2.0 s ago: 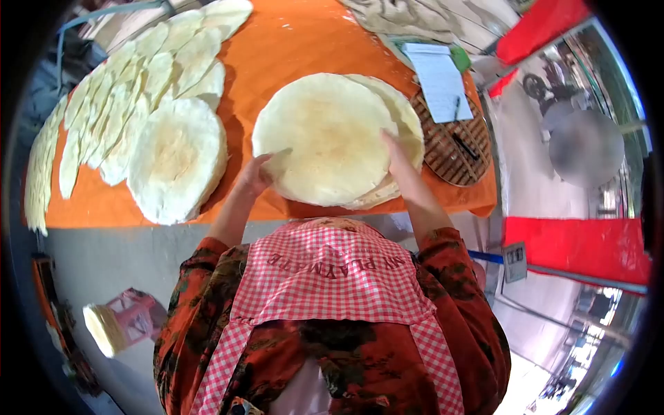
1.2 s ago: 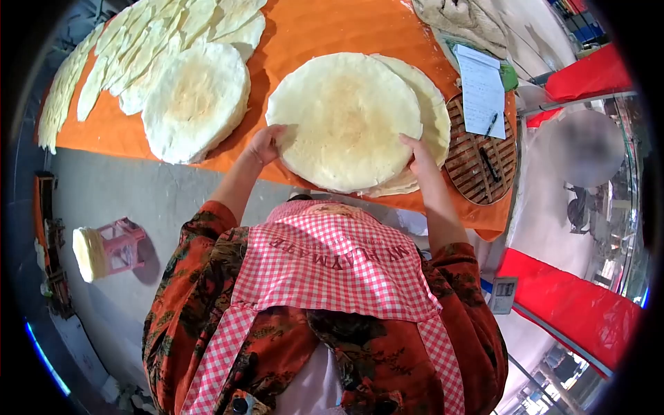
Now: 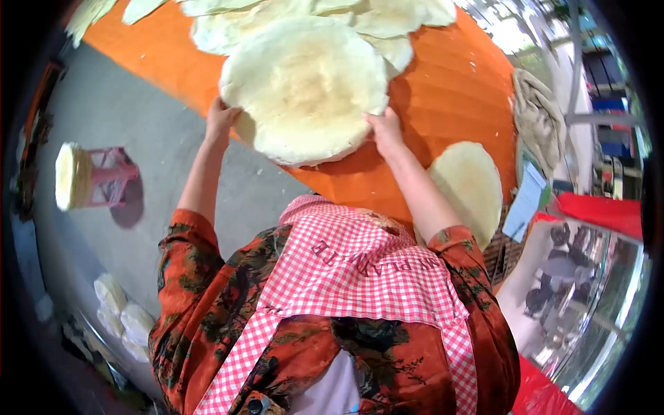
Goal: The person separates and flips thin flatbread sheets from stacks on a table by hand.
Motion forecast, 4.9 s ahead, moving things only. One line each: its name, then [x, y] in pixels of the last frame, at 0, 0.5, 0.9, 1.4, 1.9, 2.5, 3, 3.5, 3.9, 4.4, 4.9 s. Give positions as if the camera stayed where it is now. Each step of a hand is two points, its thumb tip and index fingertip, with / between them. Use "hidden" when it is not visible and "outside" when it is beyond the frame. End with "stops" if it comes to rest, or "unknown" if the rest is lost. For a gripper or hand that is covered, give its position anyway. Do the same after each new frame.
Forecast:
stack of flatbread sheets: [462, 195] [462, 195] [462, 195] [452, 200] [450, 198] [434, 179] stops
thin flatbread sheet: [462, 195] [462, 195] [462, 195] [456, 201] [456, 201] [439, 180] [439, 180] [439, 177] [528, 168] [442, 170] hidden
left hand: [238, 108]/[233, 97] [237, 108]/[232, 98] [234, 104]/[224, 90] [415, 218]/[412, 214] [439, 223]/[438, 214] [409, 196]/[413, 185] [412, 193]/[416, 186] [404, 188]/[404, 185] [402, 190]/[404, 189] [407, 209]/[412, 191] [414, 205]/[413, 192]
right hand: [364, 114]/[368, 106] [364, 118]/[373, 108] [429, 151]/[431, 139] [435, 249]/[448, 232] [438, 253]/[457, 233] [413, 218]/[432, 195] [412, 201]/[429, 186] [424, 195]/[426, 191] [550, 183]/[549, 174] [453, 215]/[450, 203] [433, 232]/[439, 222]

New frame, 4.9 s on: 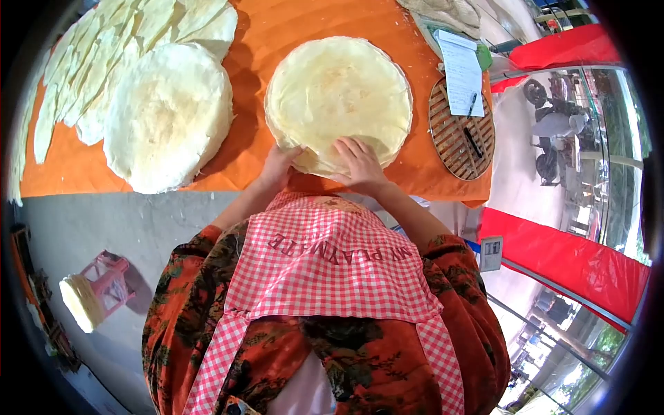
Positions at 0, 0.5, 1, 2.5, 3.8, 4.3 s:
thin flatbread sheet: [339, 104] [363, 63] [344, 94] hidden hidden hidden
thin flatbread sheet: hidden hidden hidden hidden [340, 107] [336, 93]
right hand: [342, 161]/[340, 146] [393, 98]/[386, 89] [345, 137]/[346, 136] [369, 122]/[358, 107] [340, 168]/[335, 144] [364, 129]/[362, 132]

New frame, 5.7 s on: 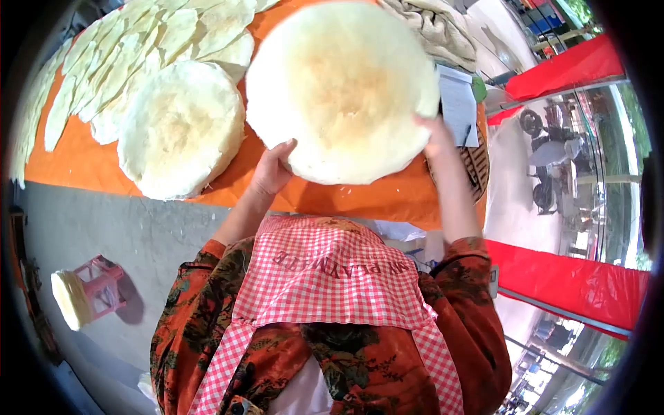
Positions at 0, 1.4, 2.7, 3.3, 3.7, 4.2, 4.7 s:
stack of flatbread sheets: [342, 93] [336, 145] [152, 132] [159, 129] [173, 126] [257, 148] [305, 161]
tall stack of flatbread sheets: [183, 132] [183, 132] [183, 132] [175, 135] [179, 132] [253, 151] [296, 164]
left hand: [290, 142]/[297, 134] [288, 164]/[283, 145] [124, 133]/[127, 130] [129, 127]/[135, 137] [130, 135]/[137, 134] [182, 142]/[193, 144] [220, 136]/[226, 140]
right hand: [414, 116]/[410, 103] [392, 150]/[390, 143] [204, 151]/[213, 157] [208, 134]/[216, 141] [204, 135]/[206, 127] [304, 161]/[304, 150] [348, 187]/[345, 175]

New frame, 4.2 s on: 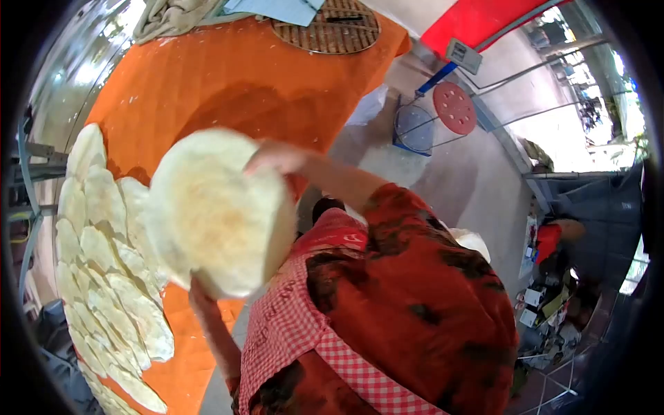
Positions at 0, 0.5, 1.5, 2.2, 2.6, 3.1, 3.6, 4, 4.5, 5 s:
stack of flatbread sheets: [219, 213] [249, 175] [250, 123] [139, 247] stops
tall stack of flatbread sheets: [223, 216] [251, 181] [254, 129] [143, 246] stops
bunch of flatbread sheets: [135, 386] [135, 386] [135, 386] [135, 386] [135, 386] [135, 386] [130, 407] [89, 369] [89, 372] [109, 352]
left hand: [192, 280]/[198, 269] [198, 242]/[205, 236] [222, 191]/[225, 181] [179, 276]/[180, 274] [171, 384]/[171, 388] [168, 384]/[168, 387] [161, 411]/[162, 411] [152, 413]/outside stops
right hand: [249, 172]/[240, 167] [295, 139]/[284, 136] [304, 89]/[294, 88] [231, 136]/[229, 131] [122, 338]/[121, 337] [127, 371]/[126, 370] [110, 405]/[109, 404] [77, 357]/[75, 353] [77, 364]/[74, 360] [95, 335]/[92, 329]

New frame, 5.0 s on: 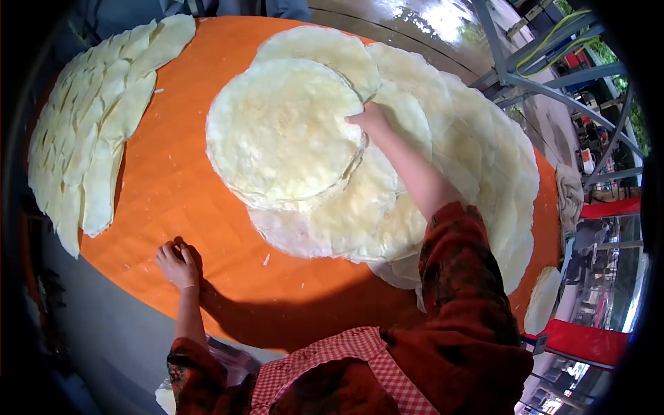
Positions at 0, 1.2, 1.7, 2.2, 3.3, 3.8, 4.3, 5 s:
bunch of flatbread sheets: [285, 130] [303, 83] [318, 165] [347, 135] [379, 165] [378, 176] [417, 233] [437, 294]
left hand: [180, 247]/[172, 243] [181, 246]/[172, 243] [180, 248]/[173, 245] [181, 247]/[173, 244] [182, 246]/[173, 244] [182, 244]/[172, 242] [181, 244]/[170, 240] [409, 343]/[429, 331]
right hand: [349, 120]/[355, 114] [351, 53]/[352, 49] [390, 166]/[394, 156] [410, 104]/[405, 93] [438, 201]/[438, 192] [428, 221]/[427, 219] [454, 291]/[456, 277] [485, 335]/[485, 324]

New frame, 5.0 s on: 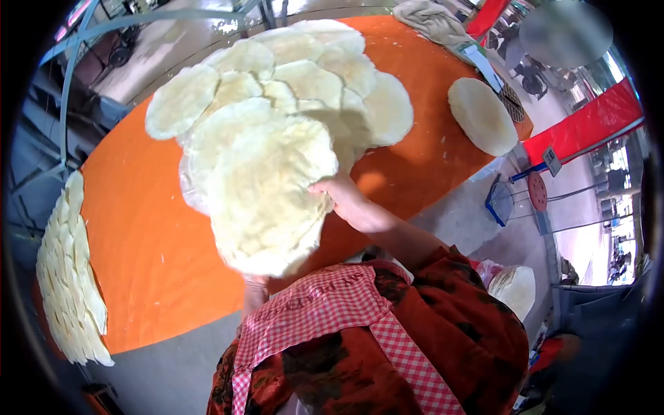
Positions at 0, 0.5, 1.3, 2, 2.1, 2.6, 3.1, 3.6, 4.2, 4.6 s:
bunch of flatbread sheets: [272, 194] [384, 101] [392, 131] [398, 124] [397, 130] stops
thin flatbread sheet: hidden hidden [407, 119] [423, 111] [421, 112] [422, 70] [406, 118] hidden hidden hidden
thin flatbread sheet: hidden hidden hidden hidden hidden hidden hidden [412, 124] [409, 101] [410, 119]
left hand: [232, 244]/[255, 225] [343, 122]/[359, 111] [386, 156]/[374, 153] [411, 129]/[412, 136] [414, 126]/[414, 131] [393, 163]/[382, 161] [414, 168]/[406, 169] [420, 164]/[418, 163] [426, 164]/[422, 163] [409, 167]/[405, 169]
right hand: [311, 187]/[309, 178] [460, 130]/[452, 117] [442, 153]/[436, 157] [432, 146]/[423, 127] [418, 143]/[413, 132] [427, 98]/[415, 98] [431, 144]/[428, 140] [441, 147]/[434, 143] [437, 98]/[430, 99] [435, 139]/[428, 139]

